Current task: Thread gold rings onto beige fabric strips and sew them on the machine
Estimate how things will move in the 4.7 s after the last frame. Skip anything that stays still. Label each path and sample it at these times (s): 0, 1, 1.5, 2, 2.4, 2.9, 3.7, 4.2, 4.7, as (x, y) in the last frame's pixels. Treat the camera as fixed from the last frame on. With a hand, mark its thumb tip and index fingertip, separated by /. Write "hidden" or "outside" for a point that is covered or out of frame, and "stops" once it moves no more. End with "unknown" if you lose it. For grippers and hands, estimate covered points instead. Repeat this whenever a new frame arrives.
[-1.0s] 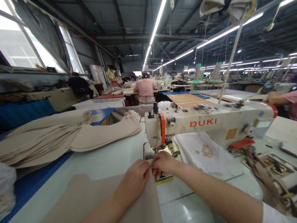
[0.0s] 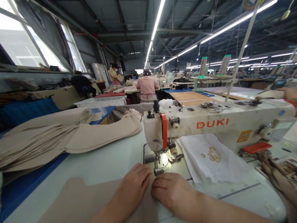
beige fabric panel: (98, 199) (103, 196) (104, 195) (101, 197) (99, 199) (111, 187) (117, 176) (113, 181) (113, 181)
left hand: (148, 174)/(152, 179) (150, 172)/(154, 178) (150, 173)/(154, 178) (149, 174)/(153, 178) (148, 174)/(154, 177) (155, 168)/(161, 169) (156, 158)/(160, 163) (155, 163)/(161, 162) (153, 172)/(161, 164)
right hand: (154, 199)/(155, 199) (154, 197)/(156, 198) (154, 197)/(155, 198) (155, 189)/(154, 187) (154, 190)/(153, 187) (161, 184)/(161, 180) (161, 173)/(159, 170) (161, 180)/(159, 176) (160, 183)/(160, 181)

